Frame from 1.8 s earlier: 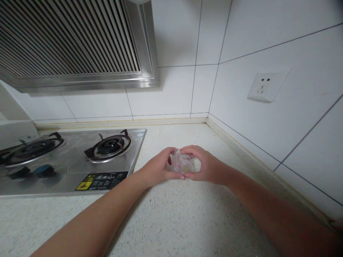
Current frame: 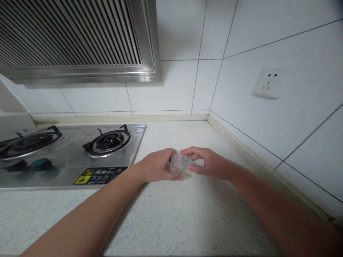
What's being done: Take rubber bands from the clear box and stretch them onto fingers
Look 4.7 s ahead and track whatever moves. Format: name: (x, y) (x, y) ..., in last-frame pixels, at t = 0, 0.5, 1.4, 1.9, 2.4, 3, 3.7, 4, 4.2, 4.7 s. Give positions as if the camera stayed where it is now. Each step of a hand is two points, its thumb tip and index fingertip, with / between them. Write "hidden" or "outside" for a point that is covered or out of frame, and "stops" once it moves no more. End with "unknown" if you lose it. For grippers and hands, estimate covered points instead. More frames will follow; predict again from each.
clear plastic lid: (188, 159) (196, 152) (195, 154) (195, 154) (195, 154) hidden hidden hidden hidden hidden
pale rubber band: hidden hidden hidden hidden (175, 154) (182, 153) (187, 157) (190, 157) stops
left hand: (182, 181)/(177, 161) (181, 185)/(176, 165) (179, 161)/(177, 164) (177, 164)/(175, 167) (176, 149)/(175, 155) (184, 152)/(183, 153) (186, 159)/(187, 155) (190, 162)/(188, 156) (191, 162)/(188, 156) (191, 163)/(191, 159)
right hand: (188, 168)/(182, 155) (194, 157)/(191, 146) (195, 159)/(193, 148) (195, 160)/(192, 148) (203, 135)/(205, 150) (210, 134)/(208, 161) (215, 132)/(213, 163) (215, 133)/(212, 165) (215, 134)/(212, 165) (217, 131)/(208, 164)

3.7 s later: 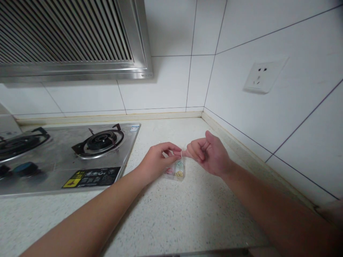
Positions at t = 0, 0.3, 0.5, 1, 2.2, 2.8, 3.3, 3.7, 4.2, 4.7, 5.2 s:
left hand: (180, 157)/(181, 152) (183, 159)/(182, 153) (185, 159)/(182, 153) (185, 159)/(185, 156) (171, 153)/(176, 153) (171, 158)/(176, 159) (175, 163)/(171, 169) (174, 159)/(170, 164) (173, 160)/(169, 165) (172, 158)/(167, 163) (174, 162)/(170, 165)
right hand: (207, 128)/(205, 159) (207, 129)/(205, 161) (207, 129)/(204, 161) (208, 127)/(201, 160) (194, 134)/(190, 153) (186, 146)/(189, 160) (186, 148)/(187, 161) (184, 150)/(187, 163) (183, 152)/(186, 164) (183, 153)/(187, 165) (183, 156)/(187, 166)

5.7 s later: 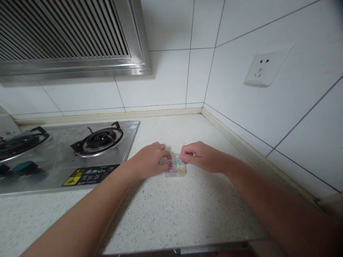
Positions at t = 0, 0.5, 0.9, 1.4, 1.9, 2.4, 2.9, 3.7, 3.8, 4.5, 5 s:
left hand: (171, 164)/(171, 163) (171, 164)/(171, 164) (169, 162)/(169, 166) (171, 156)/(169, 161) (170, 158)/(168, 163) (171, 159)/(169, 163) (170, 159)/(168, 162) (170, 160)/(167, 161) (170, 161)/(168, 161) (167, 161)/(165, 161) (166, 162)/(166, 161)
right hand: (180, 157)/(188, 163) (179, 162)/(183, 166) (179, 162)/(183, 166) (180, 161)/(183, 164) (179, 159)/(181, 163) (179, 158)/(181, 161) (180, 159)/(179, 160) (180, 159)/(181, 160) (181, 159)/(181, 160) (181, 159)/(181, 160) (180, 160)/(179, 156)

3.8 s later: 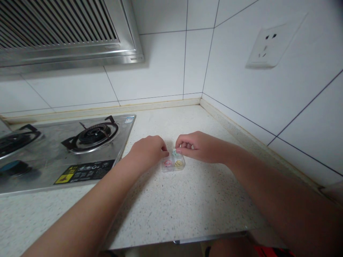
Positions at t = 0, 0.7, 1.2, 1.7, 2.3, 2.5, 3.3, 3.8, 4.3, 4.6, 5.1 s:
left hand: (167, 154)/(165, 154) (164, 154)/(162, 154) (163, 155)/(164, 154) (162, 153)/(163, 154) (164, 147)/(161, 151) (164, 144)/(162, 147) (167, 180)/(170, 184) (169, 171)/(172, 178) (174, 168)/(170, 171) (162, 147)/(159, 150) (166, 154)/(164, 154)

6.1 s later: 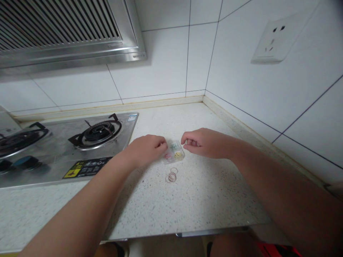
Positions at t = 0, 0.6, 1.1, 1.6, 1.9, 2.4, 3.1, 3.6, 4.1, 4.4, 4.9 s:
clear plastic compartment box: (173, 152) (173, 152) (173, 152) (173, 152) (170, 153) (169, 153) (168, 153) (175, 145) stops
pale rubber band: hidden hidden hidden hidden hidden hidden hidden (165, 140) (171, 148) (175, 151) (170, 141)
left hand: (166, 146)/(165, 150) (164, 148)/(164, 148) (164, 148)/(163, 147) (164, 147)/(162, 147) (165, 147)/(164, 147) (163, 148)/(163, 148) (162, 148)/(161, 149) (163, 141)/(164, 141) (170, 149)/(170, 152) (176, 148)/(173, 154) (173, 137)/(171, 143)
right hand: (186, 148)/(185, 148) (186, 147)/(185, 148) (186, 148)/(185, 149) (184, 150)/(184, 149) (184, 149)/(185, 149) (185, 150)/(184, 149) (184, 150)/(183, 149) (183, 159)/(184, 156) (179, 161)/(177, 159) (185, 155)/(183, 156) (188, 123)/(193, 142)

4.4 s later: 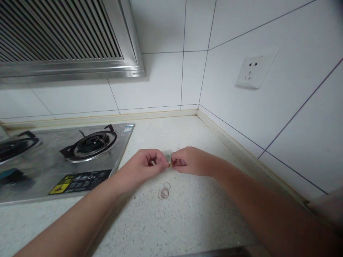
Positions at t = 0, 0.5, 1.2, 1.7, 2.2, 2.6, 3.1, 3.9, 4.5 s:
pale rubber band: (168, 165) (164, 155) (168, 157) (171, 159) (170, 165) (172, 164) (174, 168) (177, 173) hidden
left hand: (169, 163)/(166, 168) (166, 151)/(165, 157) (169, 161)/(166, 153) (170, 164)/(171, 156) (177, 167)/(177, 175) (171, 167)/(172, 168) (178, 174)/(179, 185) (181, 175)/(175, 186) (168, 185)/(170, 187)
right hand: (179, 168)/(177, 169) (181, 139)/(185, 157) (185, 133)/(185, 156) (188, 131)/(180, 156) (189, 131)/(173, 161) (196, 126)/(176, 159) (196, 129)/(166, 169) (199, 130)/(166, 173) (209, 119)/(177, 151)

